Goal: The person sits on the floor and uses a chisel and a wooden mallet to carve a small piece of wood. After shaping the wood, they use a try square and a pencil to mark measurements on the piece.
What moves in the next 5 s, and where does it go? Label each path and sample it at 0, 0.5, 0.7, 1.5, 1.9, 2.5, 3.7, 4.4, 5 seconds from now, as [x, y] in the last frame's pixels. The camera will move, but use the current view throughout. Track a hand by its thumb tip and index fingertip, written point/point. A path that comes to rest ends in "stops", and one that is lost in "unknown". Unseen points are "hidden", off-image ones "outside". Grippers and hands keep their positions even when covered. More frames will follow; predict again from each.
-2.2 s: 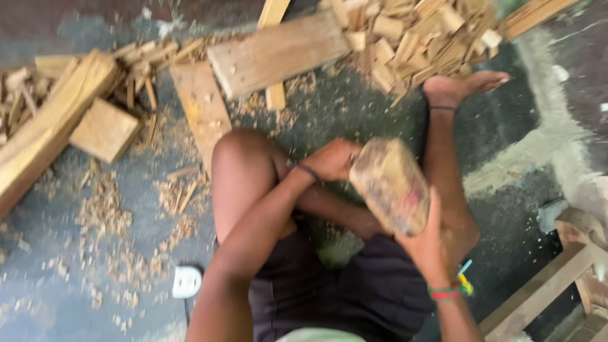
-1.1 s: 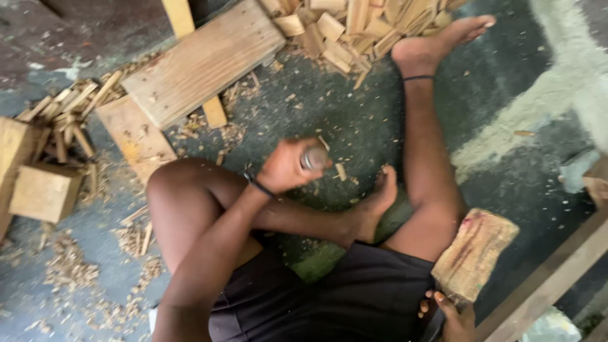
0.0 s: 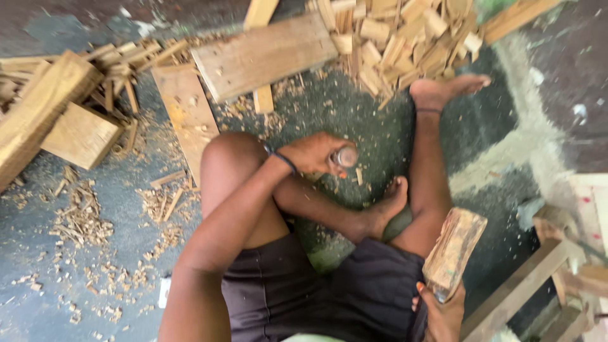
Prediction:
wooden mallet: [454, 251] [449, 248] [449, 247] [572, 298] [360, 206] [359, 204] [456, 260] [462, 237] [481, 225]
chisel with dark handle: [344, 158] [345, 163] [344, 151] [341, 173] hidden hidden [351, 117] [358, 119] [354, 115]
left hand: [342, 179]/[354, 154] [343, 179]/[356, 159] [343, 174]/[355, 156] [340, 189]/[357, 171] [332, 190]/[351, 178] [334, 200]/[342, 186] [360, 123]/[356, 112] [375, 135]/[365, 121] [367, 133]/[361, 119]
right hand: [420, 283]/[446, 267] [417, 280]/[436, 267] [419, 279]/[435, 271] [489, 274]/[593, 315] [388, 211]/[415, 181] [385, 248]/[404, 213] [461, 69]/[487, 83] [458, 132]/[492, 131] [433, 255]/[469, 243]

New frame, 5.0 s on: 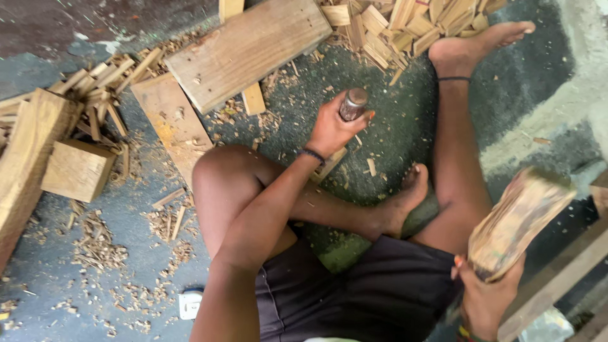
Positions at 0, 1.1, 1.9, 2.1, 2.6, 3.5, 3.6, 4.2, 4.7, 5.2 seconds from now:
wooden mallet: [520, 222] [450, 145] [486, 180] [522, 186] [586, 296] [449, 159] [449, 164] [521, 191] [569, 272] [602, 268]
chisel with dark handle: [352, 105] [412, 144] [399, 107] [383, 102] [387, 121] [388, 111] [373, 93] [368, 105] [362, 119] [376, 123]
left hand: [370, 125]/[362, 108] [409, 152]/[405, 127] [407, 125]/[396, 106] [394, 116]/[386, 96] [397, 133]/[385, 114] [389, 116]/[380, 96] [383, 104]/[370, 85] [384, 122]/[375, 104] [378, 133]/[371, 115] [388, 143]/[378, 119]
right hand: [459, 258]/[504, 243] [435, 203]/[457, 167] [452, 236]/[474, 220] [467, 234]/[490, 221] [543, 54]/[579, 42] [431, 204]/[452, 176] [433, 213]/[453, 191] [469, 239]/[508, 216] outside [522, 36]/[520, 33]

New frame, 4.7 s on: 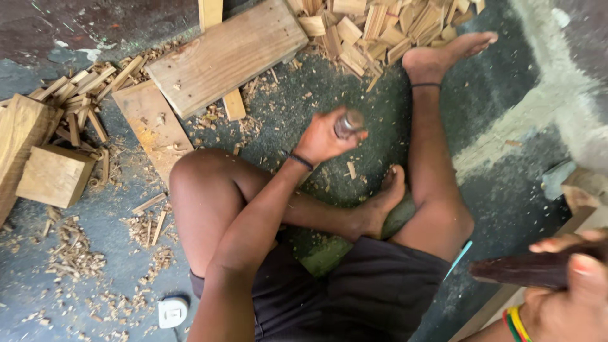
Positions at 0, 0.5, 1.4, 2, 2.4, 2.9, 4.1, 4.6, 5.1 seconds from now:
wooden mallet: [541, 269] [575, 267] [405, 136] [410, 188] [447, 197] [527, 207] [438, 218] [452, 214] [511, 156]
chisel with dark handle: [348, 124] [361, 129] [358, 150] [336, 109] [336, 126] [343, 141] [328, 145] [349, 139] [340, 127]
left hand: [363, 138]/[356, 121] [372, 148]/[363, 125] [371, 157]/[369, 131] [347, 114]/[349, 103] [350, 135]/[341, 128] [355, 155]/[343, 144] [337, 168]/[334, 136] [361, 159]/[351, 137] [356, 138]/[344, 125]
right hand: [578, 251]/[591, 235] [496, 48]/[495, 46] [410, 198]/[454, 147] [402, 235]/[426, 204] [419, 246]/[448, 219] [457, 227]/[537, 201] [420, 263]/[439, 243] [438, 261]/[458, 248] [465, 229]/[519, 185]

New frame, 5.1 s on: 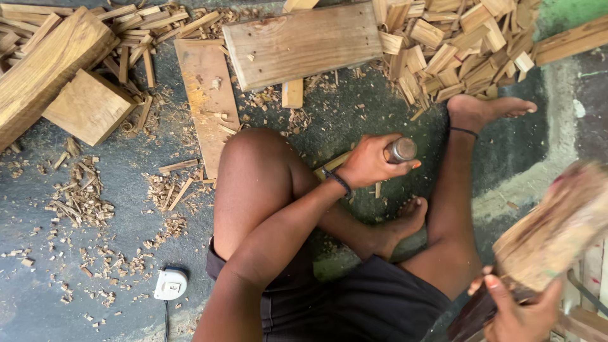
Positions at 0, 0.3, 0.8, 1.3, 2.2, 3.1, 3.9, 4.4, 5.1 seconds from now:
wooden mallet: [553, 226] [581, 269] [555, 340] outside hidden [484, 177] [443, 270] [439, 246] outside
chisel with dark handle: [399, 151] [383, 135] [386, 136] [400, 143] [390, 150] [406, 158] [398, 158] [415, 175] [462, 292]
left hand: [413, 166]/[402, 150] [402, 153]/[392, 141] [399, 146]/[390, 136] [408, 157]/[410, 148] [400, 164]/[392, 156] [404, 179]/[403, 165] [397, 174]/[391, 163] [414, 190]/[413, 175] [472, 305]/[474, 291]
right hand: [492, 279]/[550, 253] [549, 298]/[563, 278] outside/[593, 309] [547, 147]/[569, 142] [478, 97]/[524, 88] [464, 220]/[506, 196] [417, 301]/[435, 294] [412, 288]/[428, 275] [466, 247]/[506, 259]

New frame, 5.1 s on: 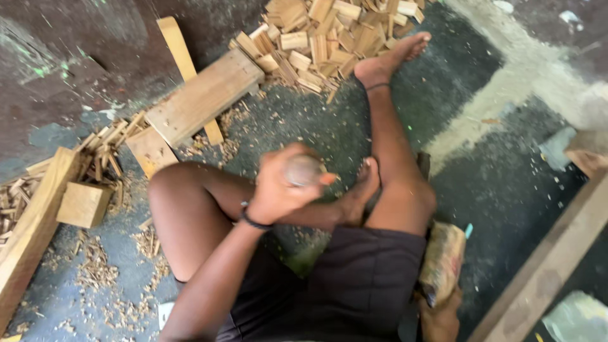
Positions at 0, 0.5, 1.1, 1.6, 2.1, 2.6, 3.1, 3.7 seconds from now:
chisel with dark handle: [302, 172] [448, 334] [351, 190] [352, 144] [357, 153] [354, 144] [347, 147] [364, 151]
mortised wooden workpiece: [262, 159] [262, 159] [262, 159] [262, 159] [269, 111] [278, 165] [275, 149] [275, 160]
left hand: [323, 180]/[315, 167] outside/[457, 335] [370, 180]/[346, 146] [227, 27]/[225, 5] [253, 17]/[249, 3] [246, 15]/outside [238, 22]/outside [241, 16]/outside
right hand: [395, 151]/[450, 142] [455, 310]/[512, 290] [358, 247]/[336, 235] [349, 163]/[340, 174] [351, 168]/[344, 176] [345, 165]/[340, 171] [340, 165]/[336, 172] [356, 163]/[348, 167]

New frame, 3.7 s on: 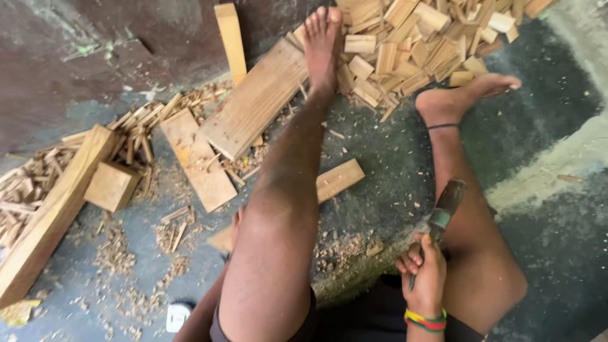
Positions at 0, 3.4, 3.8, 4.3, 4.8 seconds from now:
chisel with dark handle: [439, 219] [397, 187] stops
mortised wooden workpiece: [328, 185] hidden [323, 127] [318, 143] [309, 215]
right hand: [426, 232]/[414, 232] [476, 101]/[479, 83] [472, 91]/[496, 89] [498, 91]/[494, 73] [333, 230]/[344, 214]

